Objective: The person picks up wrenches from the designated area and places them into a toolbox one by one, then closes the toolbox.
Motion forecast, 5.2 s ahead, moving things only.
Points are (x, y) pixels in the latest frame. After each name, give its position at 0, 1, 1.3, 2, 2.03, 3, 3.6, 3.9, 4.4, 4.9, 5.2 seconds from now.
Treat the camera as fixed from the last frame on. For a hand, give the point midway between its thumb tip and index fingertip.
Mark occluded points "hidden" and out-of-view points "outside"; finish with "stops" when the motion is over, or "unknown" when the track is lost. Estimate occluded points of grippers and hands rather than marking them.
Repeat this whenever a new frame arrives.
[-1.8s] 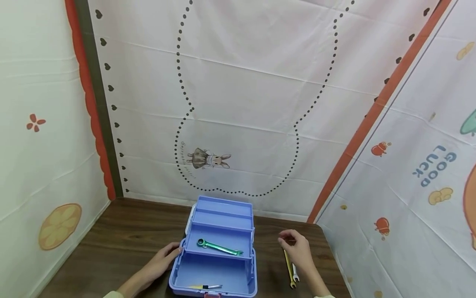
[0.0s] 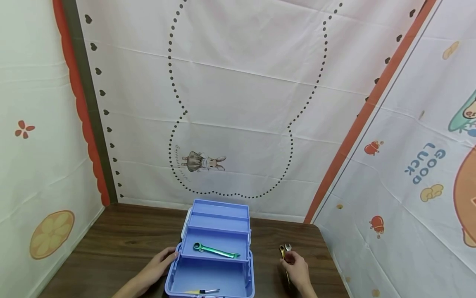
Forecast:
gold ratchet wrench: (285, 263) (276, 262) (276, 262) (278, 264) (278, 264) (277, 263) (276, 263) (276, 263) (273, 256) (267, 245) (261, 240)
right hand: (280, 259) (273, 263) (273, 265) (273, 267) (273, 267) (273, 266) (273, 266) (274, 266) (270, 260) (263, 246) (255, 242)

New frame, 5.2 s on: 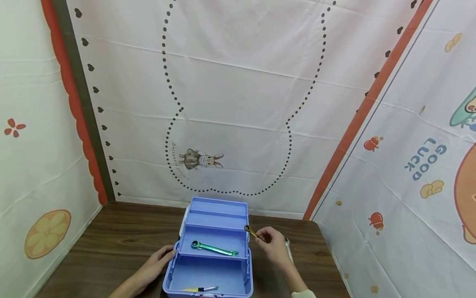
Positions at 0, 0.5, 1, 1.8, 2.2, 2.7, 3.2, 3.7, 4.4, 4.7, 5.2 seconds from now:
gold ratchet wrench: (260, 238) (241, 236) (229, 235) (218, 239) (218, 242) (214, 244) (214, 246) (214, 246) (219, 246) stops
right hand: (254, 239) (236, 238) (222, 237) (212, 242) (210, 245) (209, 247) (209, 247) (210, 245) (233, 237) (253, 231) (277, 230)

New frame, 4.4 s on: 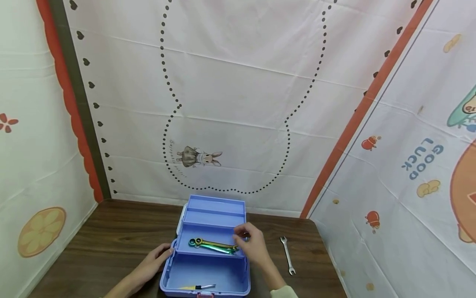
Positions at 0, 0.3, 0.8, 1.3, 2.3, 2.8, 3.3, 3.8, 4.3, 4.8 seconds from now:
right hand: (231, 235) (250, 229) (275, 228) (286, 234) (286, 252) (284, 254) stops

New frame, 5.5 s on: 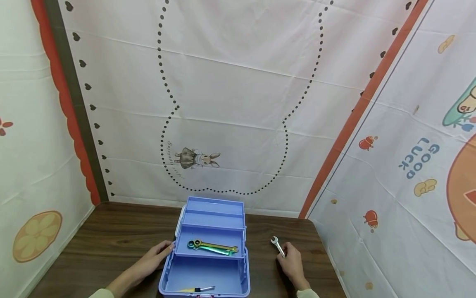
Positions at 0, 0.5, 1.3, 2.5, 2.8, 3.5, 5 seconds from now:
silver open-end wrench: (284, 255) (272, 242) (261, 234) (227, 237) (220, 244) (214, 248) (214, 260)
right hand: (279, 256) (268, 243) (259, 239) (218, 238) (210, 245) (204, 253) (246, 226)

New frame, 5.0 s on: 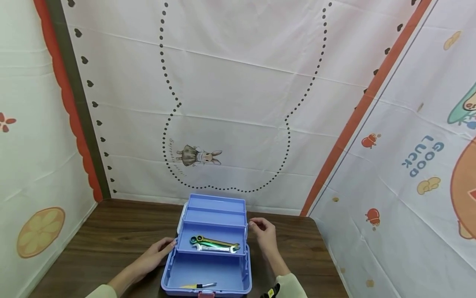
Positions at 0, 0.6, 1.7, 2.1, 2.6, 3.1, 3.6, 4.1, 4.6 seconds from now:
left hand: (173, 242) (168, 228) (176, 223) (176, 217) (176, 213) (173, 215) (172, 224) (172, 237) (171, 248)
right hand: (247, 223) (247, 222) (242, 227) (245, 225) (248, 222) (249, 224) (251, 229) (249, 241) (247, 249)

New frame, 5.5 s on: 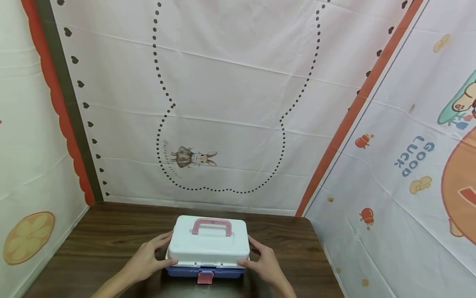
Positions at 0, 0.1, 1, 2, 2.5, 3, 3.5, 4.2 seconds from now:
left hand: (172, 247) (172, 246) (174, 242) (168, 228) (171, 225) stops
right hand: (239, 248) (239, 247) (237, 245) (226, 247) (208, 269) (208, 275) (208, 276) (207, 272)

